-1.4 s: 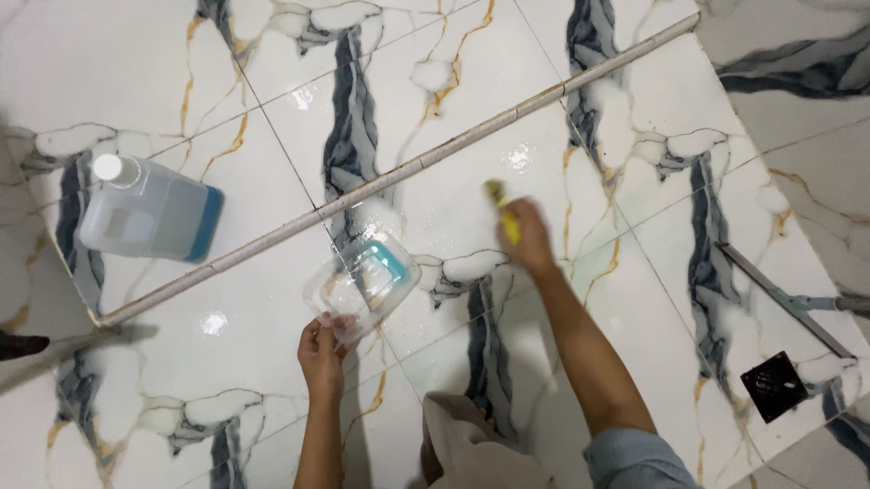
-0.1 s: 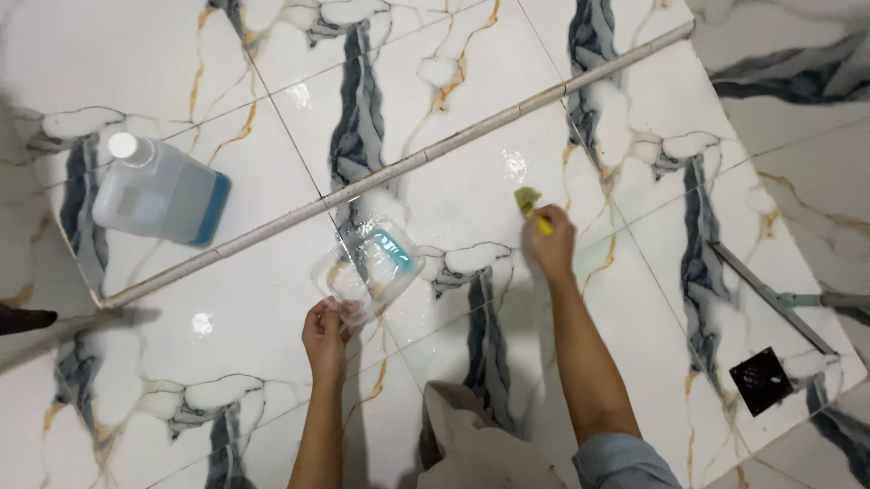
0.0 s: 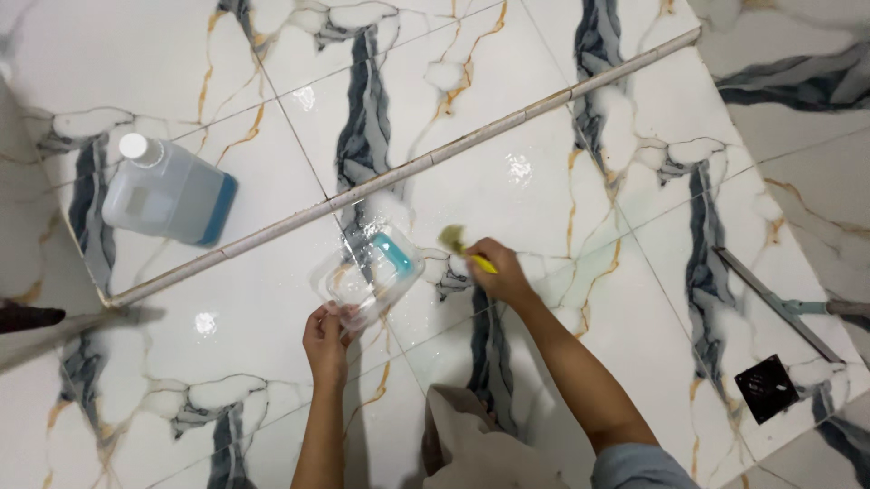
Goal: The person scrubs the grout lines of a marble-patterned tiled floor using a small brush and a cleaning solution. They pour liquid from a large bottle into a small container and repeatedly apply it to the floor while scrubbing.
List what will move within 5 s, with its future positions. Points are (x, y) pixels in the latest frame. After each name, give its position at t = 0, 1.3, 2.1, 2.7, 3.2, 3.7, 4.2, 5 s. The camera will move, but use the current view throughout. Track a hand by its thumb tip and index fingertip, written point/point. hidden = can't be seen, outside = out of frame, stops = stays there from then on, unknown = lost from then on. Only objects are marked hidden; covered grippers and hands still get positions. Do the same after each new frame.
clear plastic container: (370, 276) (358, 269) (416, 253) (421, 249) (402, 265) (404, 263) (390, 277) (356, 296)
small yellow-handled brush: (468, 251) (504, 181) (553, 226) (516, 216) (538, 163) (531, 152) (503, 176) (473, 197)
left hand: (330, 308)/(334, 307) (318, 307)/(319, 302) (376, 275)/(373, 269) (385, 268)/(378, 266) (365, 293)/(363, 291) (366, 289)/(367, 287) (354, 304)/(354, 300) (317, 328)/(322, 324)
right hand: (482, 246)/(484, 240) (505, 189)/(507, 179) (551, 234)/(552, 229) (517, 221)/(518, 217) (539, 173)/(537, 167) (539, 156)/(535, 149) (507, 180)/(507, 173) (489, 200)/(488, 187)

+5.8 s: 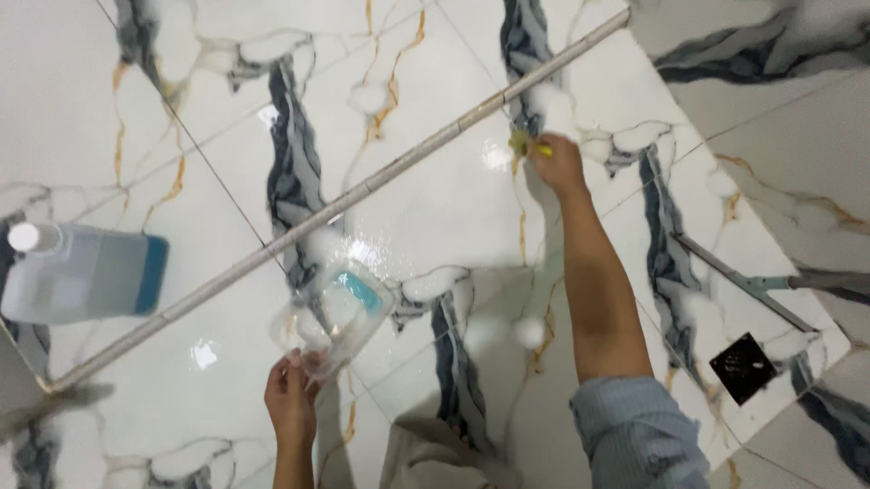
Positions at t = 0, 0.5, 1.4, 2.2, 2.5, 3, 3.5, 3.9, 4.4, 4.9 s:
clear plastic container: (333, 319) (348, 321) (388, 315) (342, 317) (336, 319) (342, 318) (368, 293) (377, 297) (335, 318) (320, 328)
small yellow-handled brush: (531, 147) (498, 182) (464, 292) (492, 221) (500, 206) (537, 159) (464, 223) (426, 296) (456, 199) (406, 220)
left hand: (294, 356)/(300, 353) (312, 358)/(317, 353) (356, 345)/(357, 341) (309, 349)/(312, 345) (303, 356)/(306, 350) (308, 359)/(309, 354) (337, 332)/(331, 326) (350, 326)/(341, 323) (302, 356)/(300, 351) (285, 367)/(285, 360)
right hand: (529, 145)/(534, 145) (497, 187)/(498, 186) (461, 302)/(459, 300) (505, 221)/(503, 212) (510, 209)/(507, 198) (534, 168)/(532, 160) (469, 230)/(466, 222) (429, 303)/(427, 297) (457, 209)/(454, 200) (407, 227)/(404, 214)

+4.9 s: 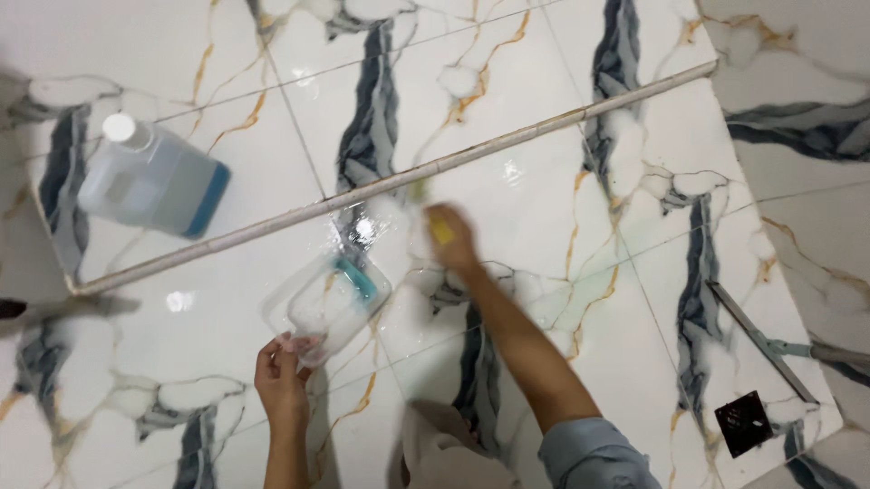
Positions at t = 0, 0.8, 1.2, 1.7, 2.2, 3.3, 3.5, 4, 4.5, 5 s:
clear plastic container: (328, 307) (314, 312) (330, 308) (385, 296) (314, 289) (313, 294) (324, 297) (333, 297) (337, 304) (339, 293)
small yellow-handled brush: (431, 213) (529, 188) (518, 216) (428, 304) (485, 230) (528, 243) (448, 295) (463, 327) (502, 331) (577, 238)
left hand: (288, 340)/(287, 333) (272, 356)/(272, 348) (288, 344)/(287, 338) (356, 320)/(346, 310) (280, 330)/(277, 324) (268, 335)/(270, 327) (279, 330)/(281, 322) (288, 333)/(290, 325) (290, 342)/(293, 334) (292, 330)/(296, 323)
right hand: (431, 221)/(430, 208) (525, 197)/(524, 191) (514, 227)/(513, 220) (427, 314)/(429, 301) (477, 244)/(475, 236) (515, 257)/(513, 247) (461, 302)/(458, 293) (474, 341)/(472, 325) (515, 337)/(517, 326) (567, 246)/(567, 241)

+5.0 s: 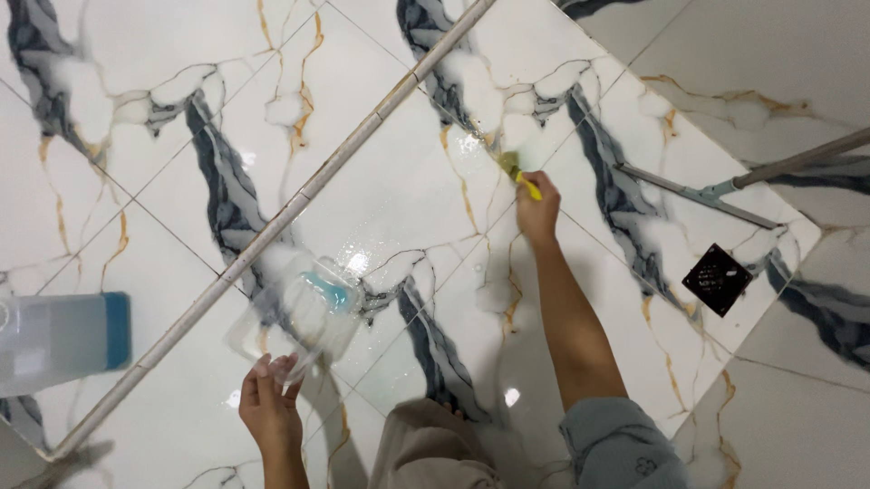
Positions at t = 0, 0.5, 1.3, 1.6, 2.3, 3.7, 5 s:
clear plastic container: (299, 315) (305, 298) (318, 280) (342, 255) (361, 255) (391, 244) (395, 250)
small yellow-handled brush: (521, 177) (475, 115) (527, 69) (525, 84) (402, 240) (542, 109) (531, 100)
left hand: (261, 366)/(269, 356) (268, 351)/(272, 342) (278, 322)/(281, 313) (307, 293)/(305, 284) (331, 276)/(326, 269) (351, 272)/(348, 271) (353, 283)/(351, 276)
right hand: (514, 189)/(513, 183) (477, 119)/(478, 117) (526, 79)/(523, 71) (524, 92)/(524, 86) (400, 249)/(398, 242) (545, 122)/(542, 109) (529, 116)/(526, 107)

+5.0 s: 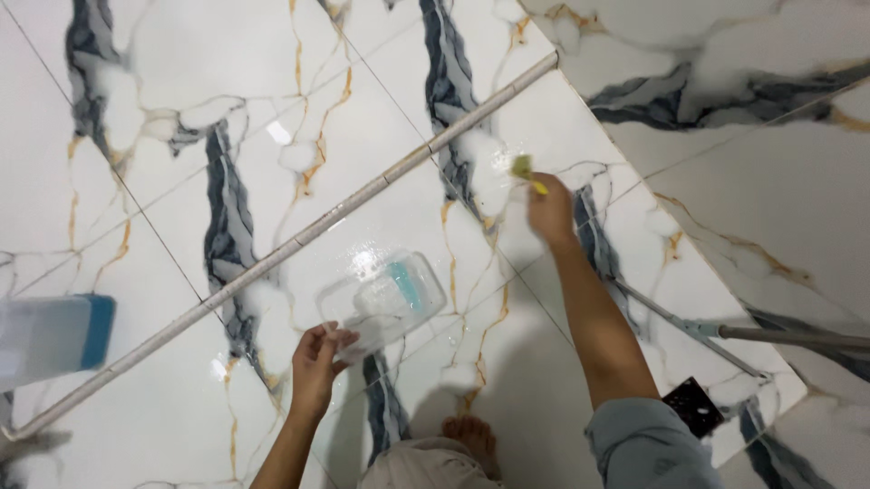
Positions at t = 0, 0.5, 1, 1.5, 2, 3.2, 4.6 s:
clear plastic container: (382, 304) (376, 307) (380, 310) (389, 303) (378, 293) (429, 255) (401, 286)
small yellow-handled brush: (530, 175) (505, 179) (486, 210) (543, 165) (499, 213) (528, 212) (559, 168)
left hand: (334, 333)/(335, 325) (324, 331)/(330, 325) (332, 338)/(339, 335) (346, 334)/(350, 331) (337, 332)/(342, 325) (401, 290)/(392, 282) (370, 325)/(365, 317)
right hand: (527, 190)/(524, 181) (512, 181)/(510, 171) (501, 213)/(494, 200) (540, 174)/(542, 160) (509, 228)/(505, 212) (530, 221)/(525, 211) (562, 177)/(558, 168)

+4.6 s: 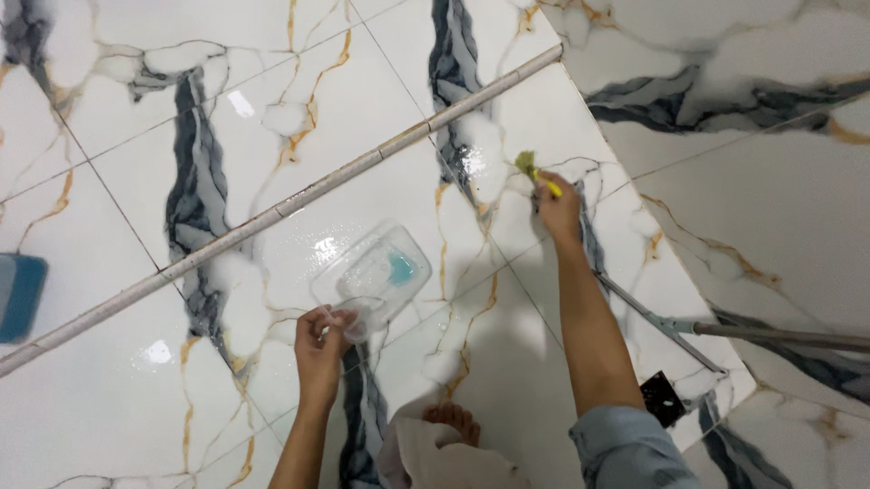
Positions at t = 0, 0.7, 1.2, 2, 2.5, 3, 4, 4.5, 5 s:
clear plastic container: (371, 281) (287, 315) (187, 339) (119, 430) outside outside outside outside outside
small yellow-handled brush: (538, 175) (524, 297) (467, 348) (327, 379) (292, 398) (309, 351) outside outside (160, 441)
left hand: (335, 320)/(329, 311) (240, 349)/(247, 343) (122, 400)/(144, 383) outside outside outside outside outside outside
right hand: (540, 184)/(537, 175) (517, 312)/(520, 294) (463, 368)/(458, 353) (346, 377)/(336, 368) (310, 407)/(295, 397) (323, 355)/(307, 347) outside outside (173, 466)/(168, 446)

